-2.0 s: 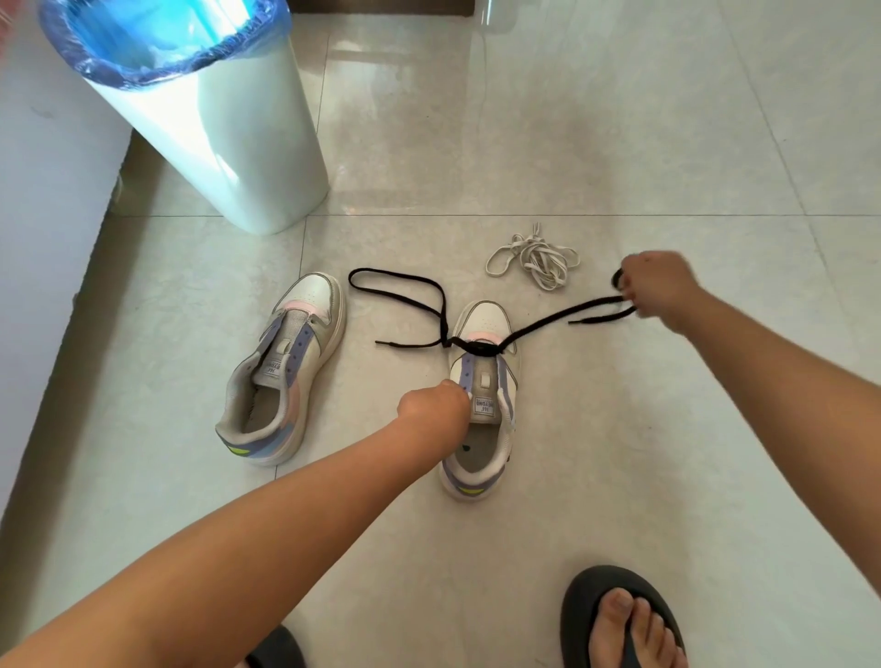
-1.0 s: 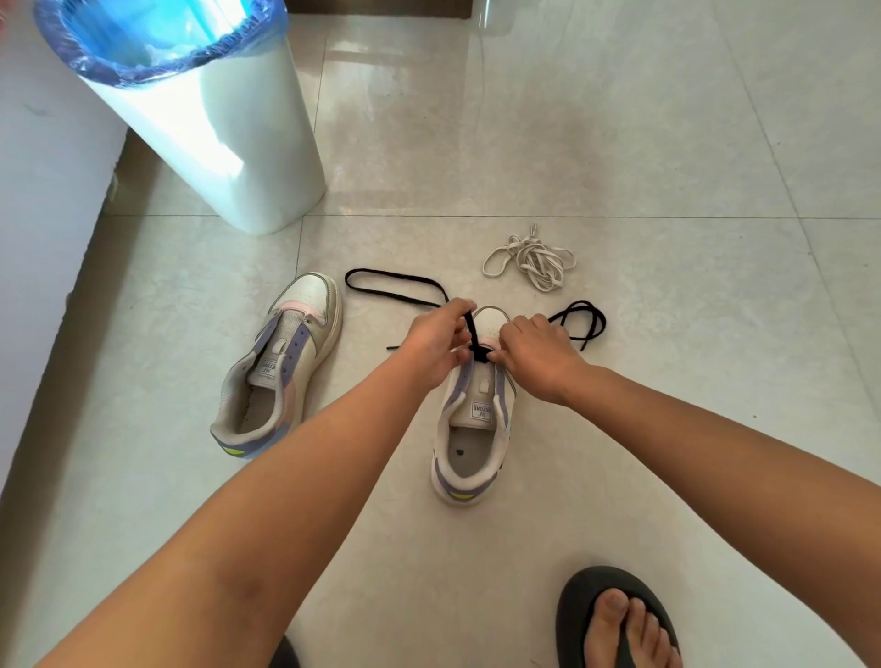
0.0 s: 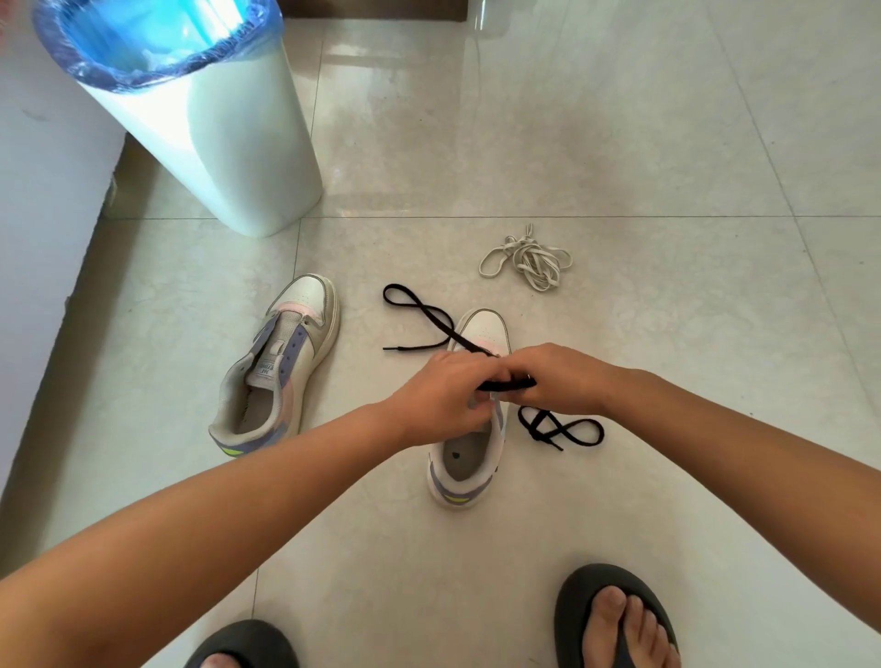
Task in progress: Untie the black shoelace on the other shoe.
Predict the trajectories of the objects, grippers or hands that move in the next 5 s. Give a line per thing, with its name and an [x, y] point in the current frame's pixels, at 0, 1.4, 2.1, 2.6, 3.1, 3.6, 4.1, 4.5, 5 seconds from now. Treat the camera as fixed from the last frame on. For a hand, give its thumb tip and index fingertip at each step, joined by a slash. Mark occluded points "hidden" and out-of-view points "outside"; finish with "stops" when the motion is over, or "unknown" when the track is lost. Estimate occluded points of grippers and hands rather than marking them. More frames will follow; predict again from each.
white and purple sneaker: [469, 443] [464, 400] [488, 372] [506, 337] [527, 368] [509, 365] [559, 349] [506, 349] [512, 343]
black shoelace: [498, 381] [458, 368] [488, 362] [505, 342] [476, 339] [411, 323] [415, 314] [427, 289] [420, 288]
left hand: [486, 396]/[498, 384] [419, 343]/[418, 342] [427, 344]/[417, 351] [415, 315]/[412, 313] [439, 351]/[421, 339] [465, 366]/[453, 353] [362, 358]/[368, 358] [458, 352]/[457, 330] [433, 334]/[442, 333]
right hand: [495, 395]/[489, 389] [489, 378]/[477, 355] [545, 366]/[534, 339] [593, 340]/[595, 312] [607, 356]/[608, 333] [580, 357]/[583, 339] [636, 347]/[651, 327] [575, 344]/[584, 326] [590, 338]/[581, 324]

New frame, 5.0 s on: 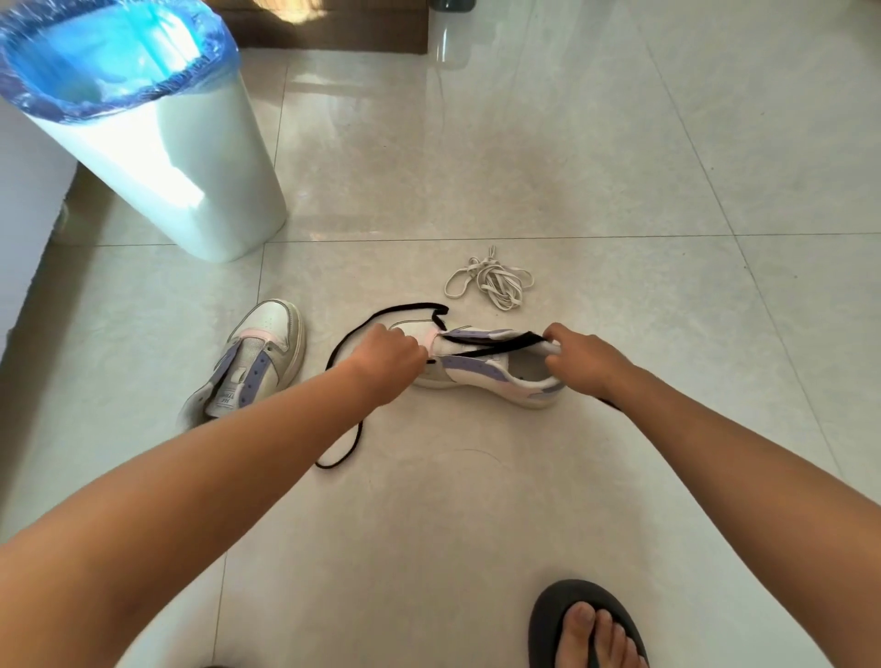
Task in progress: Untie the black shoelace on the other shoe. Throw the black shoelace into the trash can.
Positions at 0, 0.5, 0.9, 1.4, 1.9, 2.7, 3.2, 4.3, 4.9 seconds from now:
white and purple sneaker: [479, 362] [529, 357] [525, 359] [483, 388] [595, 355] [500, 366] [549, 369] [523, 422] [523, 422]
black shoelace: [385, 311] [345, 353] [344, 363] [346, 347] [340, 305] [347, 439] [340, 395] [379, 420] [329, 339]
left hand: [399, 356]/[408, 355] [296, 439]/[290, 443] [394, 413]/[372, 413] [438, 363]/[440, 363] [263, 288]/[261, 290] [427, 350]/[430, 348] [330, 387]/[353, 335] [368, 423]/[385, 414] [225, 328]/[240, 333]
right hand: [552, 355]/[544, 342] [621, 343]/[605, 339] [613, 346]/[597, 337] [556, 349]/[538, 336] [682, 335]/[665, 330] [573, 324]/[553, 309] [631, 357]/[623, 356] [368, 456]/[371, 313] [389, 325]/[396, 353]

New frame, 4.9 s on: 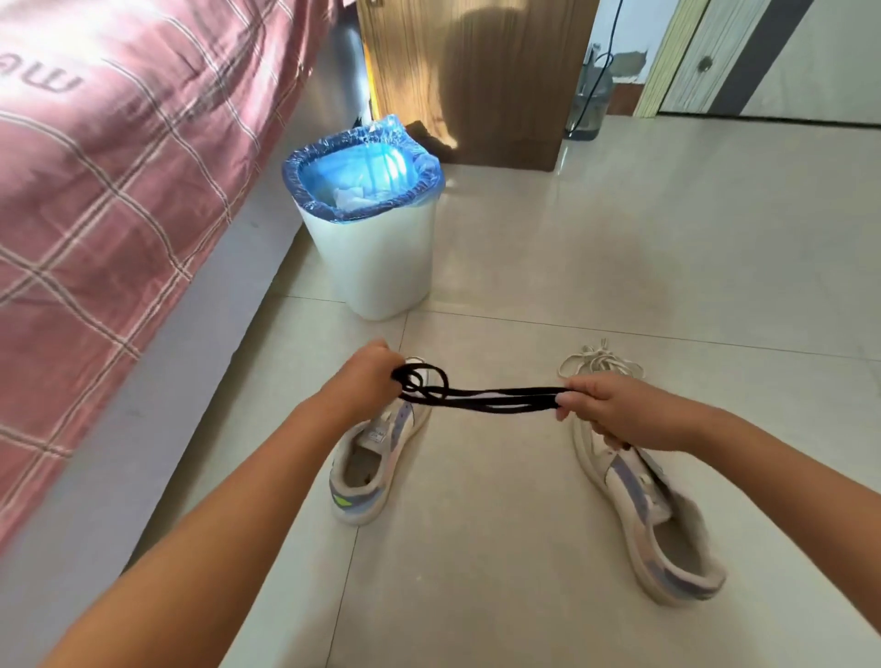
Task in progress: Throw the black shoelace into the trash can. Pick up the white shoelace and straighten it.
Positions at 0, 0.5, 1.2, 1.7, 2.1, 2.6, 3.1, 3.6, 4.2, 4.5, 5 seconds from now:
white and purple sneaker: [644, 503] [644, 503] [644, 503] [644, 503] [644, 503] [644, 503] [638, 492] [527, 466] [535, 461] [588, 443] [589, 453]
white and purple sneaker: [377, 443] [377, 443] [377, 443] [377, 443] [377, 443] [377, 443] [387, 432] [468, 447] stops
black shoelace: [475, 398] [488, 382] [472, 372] [457, 323] [396, 311] [369, 199] [378, 192] stops
white shoelace: [599, 364] [599, 364] [599, 364] [599, 364] [599, 364] [599, 364] [599, 364] [599, 364] [625, 382] [682, 359] [602, 323]
white shoelace: [608, 366] [608, 366] [608, 366] [608, 366] [608, 366] [608, 366] [608, 366] [608, 366] [627, 390] [681, 363] [610, 328]
left hand: [402, 376]/[410, 382] [479, 350]/[490, 351] [428, 343]/[413, 349] [472, 331]/[481, 355] [375, 264]/[382, 275] [369, 169]/[357, 181] [370, 465]/[379, 407] [453, 460]/[443, 415] [515, 596]/[522, 559] [618, 511]/[603, 486] [579, 303]/[585, 311]
right hand: [544, 395]/[549, 419] [475, 336]/[482, 358] [462, 349]/[480, 390] [457, 234]/[468, 284] [397, 304]/[400, 303] [464, 319]/[446, 320] [650, 523]/[658, 471] [579, 402]/[581, 414] [642, 367]/[648, 383] [692, 354]/[693, 358] [629, 316]/[622, 328]

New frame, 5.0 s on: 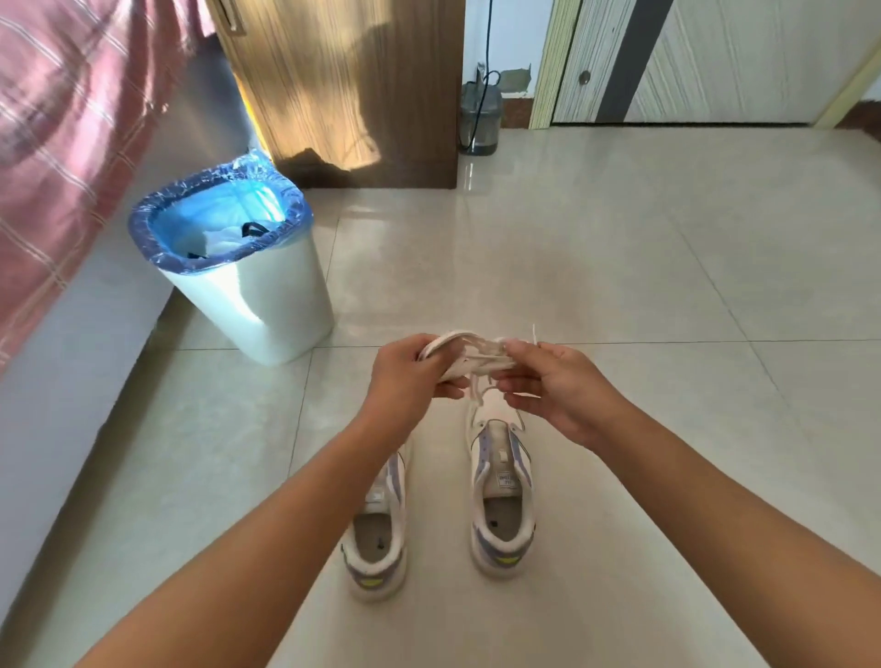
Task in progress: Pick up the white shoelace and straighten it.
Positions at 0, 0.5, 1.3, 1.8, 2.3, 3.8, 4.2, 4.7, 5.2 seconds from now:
white shoelace: [472, 354] [350, 314] [320, 350] [169, 403] [168, 445] [313, 383] [347, 408] [327, 393] [301, 379]
white shoelace: [482, 358] [410, 336] [372, 375] [454, 307] [635, 270] [548, 412] [548, 376] stops
left hand: [447, 337]/[453, 345] [284, 224]/[301, 256] [325, 297]/[343, 331] [166, 327]/[191, 354] [179, 371]/[199, 403] [314, 347]/[331, 372] [243, 327]/[268, 355] [308, 377]/[295, 416] [143, 378]/[126, 406]
right hand: [500, 342]/[496, 355] [462, 337]/[462, 347] [366, 357]/[361, 369] [642, 259]/[645, 260] [721, 180]/[708, 180] [462, 359]/[466, 347] [434, 329]/[417, 342] [338, 391]/[334, 379] [459, 347]/[467, 371]

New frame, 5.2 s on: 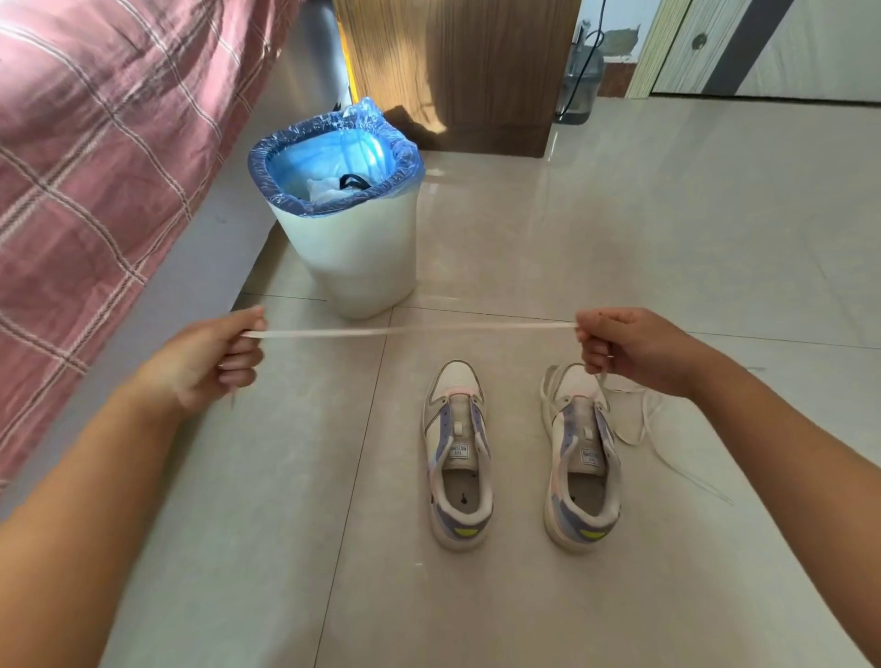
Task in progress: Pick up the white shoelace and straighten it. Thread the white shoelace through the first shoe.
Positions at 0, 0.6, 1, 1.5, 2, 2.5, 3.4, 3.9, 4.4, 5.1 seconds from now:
white and purple sneaker: [458, 453] [458, 453] [458, 453] [458, 453] [458, 453] [458, 453] [458, 453] [460, 500] stops
white shoelace: [413, 329] [454, 356] [448, 321] [431, 383] [404, 349] [434, 320] [440, 307] [476, 351] [472, 356] [471, 362]
left hand: [266, 312]/[253, 336] [442, 330]/[428, 369] [244, 354]/[236, 385] [450, 327]/[464, 357] [361, 321]/[353, 346] [431, 314]/[418, 311] [358, 418]/[368, 435] [412, 437]/[424, 444] [409, 448]/[403, 446] [422, 461]/[416, 460]
right hand: [579, 314]/[581, 340] [472, 349]/[473, 374] [671, 266]/[692, 285] [455, 357]/[461, 385] [563, 346]/[562, 369] [441, 323]/[436, 328] [486, 330]/[483, 330] [486, 444]/[479, 439] [464, 435]/[465, 431] [455, 443]/[459, 430]

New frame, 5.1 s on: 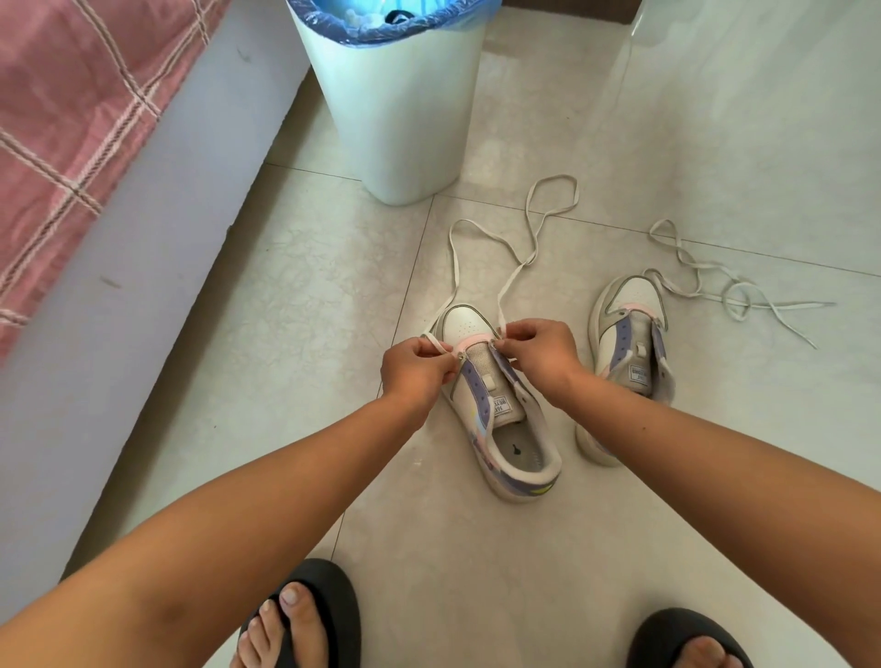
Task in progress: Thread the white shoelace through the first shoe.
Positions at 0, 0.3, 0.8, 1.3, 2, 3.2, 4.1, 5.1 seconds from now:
white and purple sneaker: [497, 404] [497, 404] [495, 408] [493, 407] [484, 403] [461, 372] stops
white shoelace: [523, 259] [523, 259] [523, 260] [525, 259] [522, 263] [501, 265] [502, 269] [489, 308]
left hand: [458, 359]/[452, 356] [459, 351]/[457, 361] [477, 389]/[466, 358] [468, 381]/[471, 362] [483, 423]/[454, 359] [463, 341]/[466, 332] [478, 350]/[463, 330] [477, 370]/[489, 374]
right hand: [493, 346]/[499, 333] [496, 340]/[495, 339] [506, 352]/[488, 334] [499, 364]/[494, 369] [488, 363]/[486, 356] [478, 344]/[475, 343] [473, 330]/[471, 330] [549, 350]/[523, 357]

